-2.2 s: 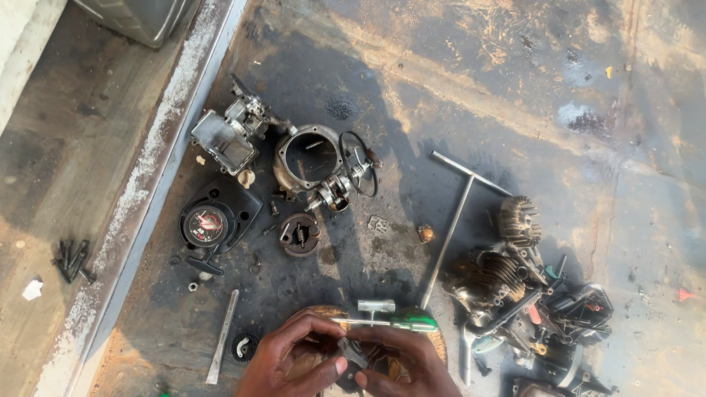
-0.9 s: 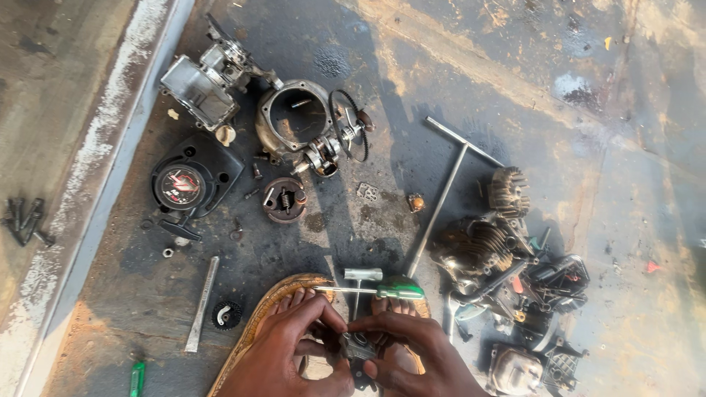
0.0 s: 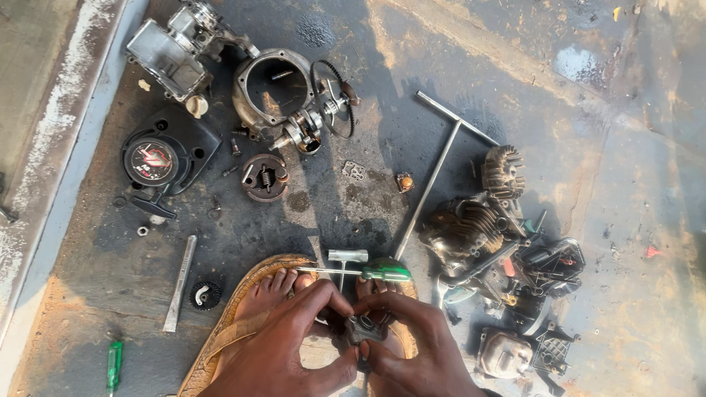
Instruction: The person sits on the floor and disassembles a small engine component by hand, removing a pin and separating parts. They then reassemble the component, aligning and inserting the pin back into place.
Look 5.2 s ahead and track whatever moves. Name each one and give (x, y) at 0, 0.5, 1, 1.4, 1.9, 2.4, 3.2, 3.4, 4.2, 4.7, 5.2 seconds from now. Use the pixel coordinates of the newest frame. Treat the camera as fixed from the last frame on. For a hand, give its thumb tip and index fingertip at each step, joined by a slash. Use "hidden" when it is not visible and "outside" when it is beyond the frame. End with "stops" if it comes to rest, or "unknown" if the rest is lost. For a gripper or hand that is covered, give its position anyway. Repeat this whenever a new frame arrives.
small metal carburetor body: (355, 330) (364, 323) (350, 319) (340, 320) (320, 311) (324, 313) (332, 317) (330, 311) (312, 314) stops
black carburetor cover with primer bulb: (365, 334) (386, 327) (370, 333) (354, 334) (327, 321) (327, 316) (340, 315) (356, 306) (361, 205) stops
left hand: (353, 362)/(349, 321) (364, 353)/(353, 315) (351, 340)/(339, 312) (341, 339)/(334, 310) (329, 320)/(318, 303) (327, 321)/(328, 302) (338, 352)/(337, 295) (332, 348)/(330, 299) (311, 335)/(307, 288) (308, 337)/(307, 288) (313, 338)/(312, 291)
right hand: (368, 352)/(360, 314) (374, 342)/(368, 306) (377, 337)/(358, 300) (367, 340)/(349, 304) (332, 349)/(344, 311) (343, 343)/(352, 318) (368, 340)/(370, 321) (391, 324)/(394, 307) (364, 216)/(367, 204) (362, 220)/(371, 203) (358, 185)/(367, 163)

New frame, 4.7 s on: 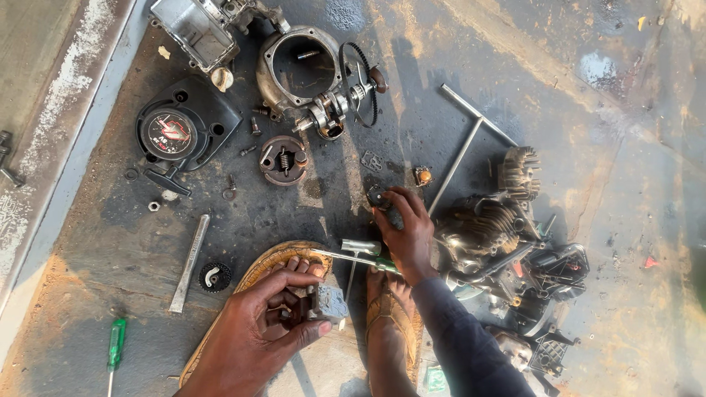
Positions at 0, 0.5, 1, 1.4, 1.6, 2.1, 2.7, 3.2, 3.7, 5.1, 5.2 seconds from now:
small metal carburetor body: (329, 303) (330, 303) (328, 302) (330, 308) (331, 309) (331, 313) (332, 317) (333, 317) (330, 319) (335, 317) (338, 316)
thin perforated carburetor gasket: (373, 161) (373, 161) (376, 164) (369, 266) (356, 305) (338, 309) (322, 316) (331, 318) (325, 320) (334, 318) (339, 316)
left hand: (324, 326)/(323, 276) (329, 327)/(328, 279) (326, 327)/(327, 277) (328, 338)/(338, 284) (331, 340)/(341, 287) (331, 344)/(339, 290) (333, 346)/(336, 290) (333, 347)/(340, 295) (334, 344)/(338, 304) (333, 341)/(338, 295) (334, 341)/(338, 296)
right hand: (375, 212)/(385, 195) (373, 175)/(383, 154) (372, 171)/(379, 158) (382, 280)/(376, 257) (377, 307)/(372, 285) (367, 307)/(355, 291) (346, 316)/(337, 292) (359, 334)/(359, 294) (346, 349)/(350, 333) (349, 343)/(352, 299) (352, 343)/(354, 299)

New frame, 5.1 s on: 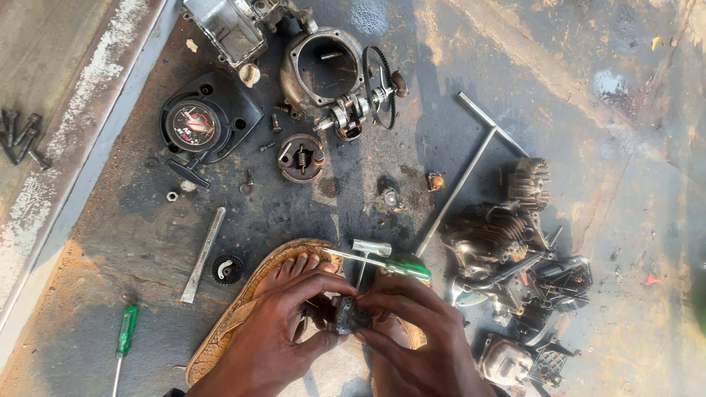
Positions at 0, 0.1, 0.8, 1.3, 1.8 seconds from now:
left hand: (344, 339)/(351, 294) (344, 338)/(351, 294) (348, 341)/(357, 291) (349, 338)/(356, 302) (330, 328)/(341, 302)

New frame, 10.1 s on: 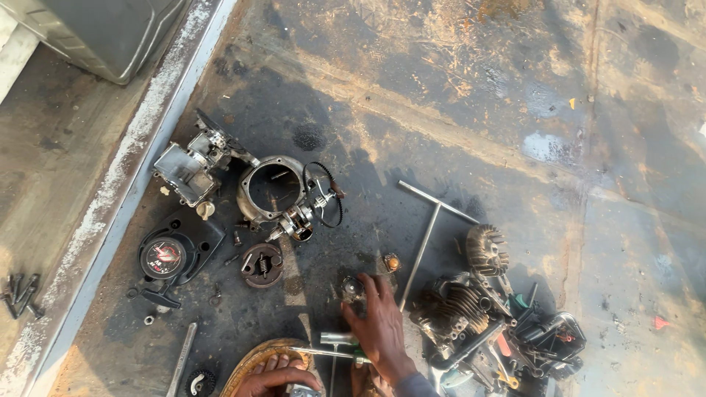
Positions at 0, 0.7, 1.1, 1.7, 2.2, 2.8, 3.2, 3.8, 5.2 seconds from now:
small metal carburetor body: (301, 391) outside outside outside (320, 391) (310, 391) (303, 393) (301, 395) (323, 396)
black carburetor cover with primer bulb: (352, 289) (355, 289) (355, 289) (356, 297) (340, 359) (350, 377) (345, 384) (343, 387) (344, 380)
thin perforated carburetor gasket: hidden outside outside outside (324, 387) (312, 390) (305, 389) (304, 391) hidden
left hand: (314, 364)/(340, 368) (318, 371)/(332, 362) (320, 393)/(335, 369) outside/(326, 372) outside/(331, 366) outside/(331, 382) (323, 396)/(331, 387) outside/(329, 387) outside/(328, 368)
right hand: (341, 304)/(361, 269) (348, 296)/(359, 275) (346, 295)/(355, 272) (349, 306)/(356, 283) (349, 381)/(356, 350) (356, 395)/(363, 360) outside/(358, 371) (360, 394)/(353, 371) outside/(356, 381)

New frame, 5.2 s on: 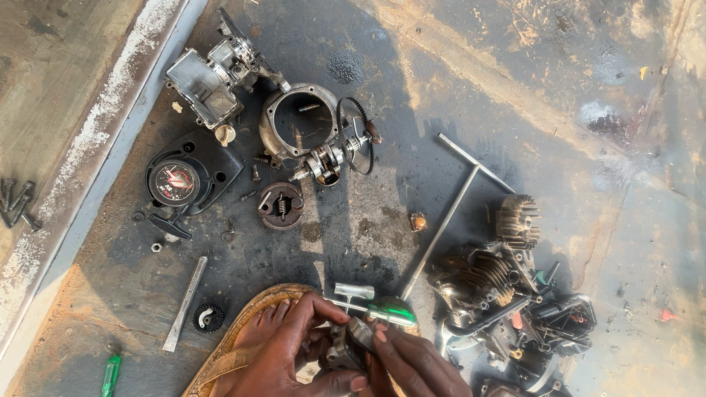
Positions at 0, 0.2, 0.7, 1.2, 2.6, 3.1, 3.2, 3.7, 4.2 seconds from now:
small metal carburetor body: (340, 348) (339, 346) (344, 341) (341, 339) (346, 368) (347, 354) (346, 354) (352, 364) (351, 367)
black carburetor cover with primer bulb: (362, 334) (357, 336) (369, 330) (370, 321) (391, 330) (393, 331) (393, 337) (387, 336) (385, 339)
thin perforated carburetor gasket: hidden hidden hidden hidden (354, 367) (357, 353) (356, 353) (362, 364) (361, 367)
left hand: (358, 375)/(346, 320) (353, 368)/(342, 320) (360, 361)/(346, 319) (357, 363)/(351, 311) (351, 396)/(357, 331) (348, 382)/(348, 328) (347, 381)/(346, 326) (352, 391)/(350, 336) (350, 389)/(352, 336)
right hand: (367, 366)/(372, 336) (365, 368)/(366, 343) (371, 349)/(380, 333) (379, 342)/(382, 321) (402, 341)/(398, 319) (403, 345)/(402, 326) (402, 346)/(402, 329) (399, 348)/(404, 333) (394, 354)/(405, 342)

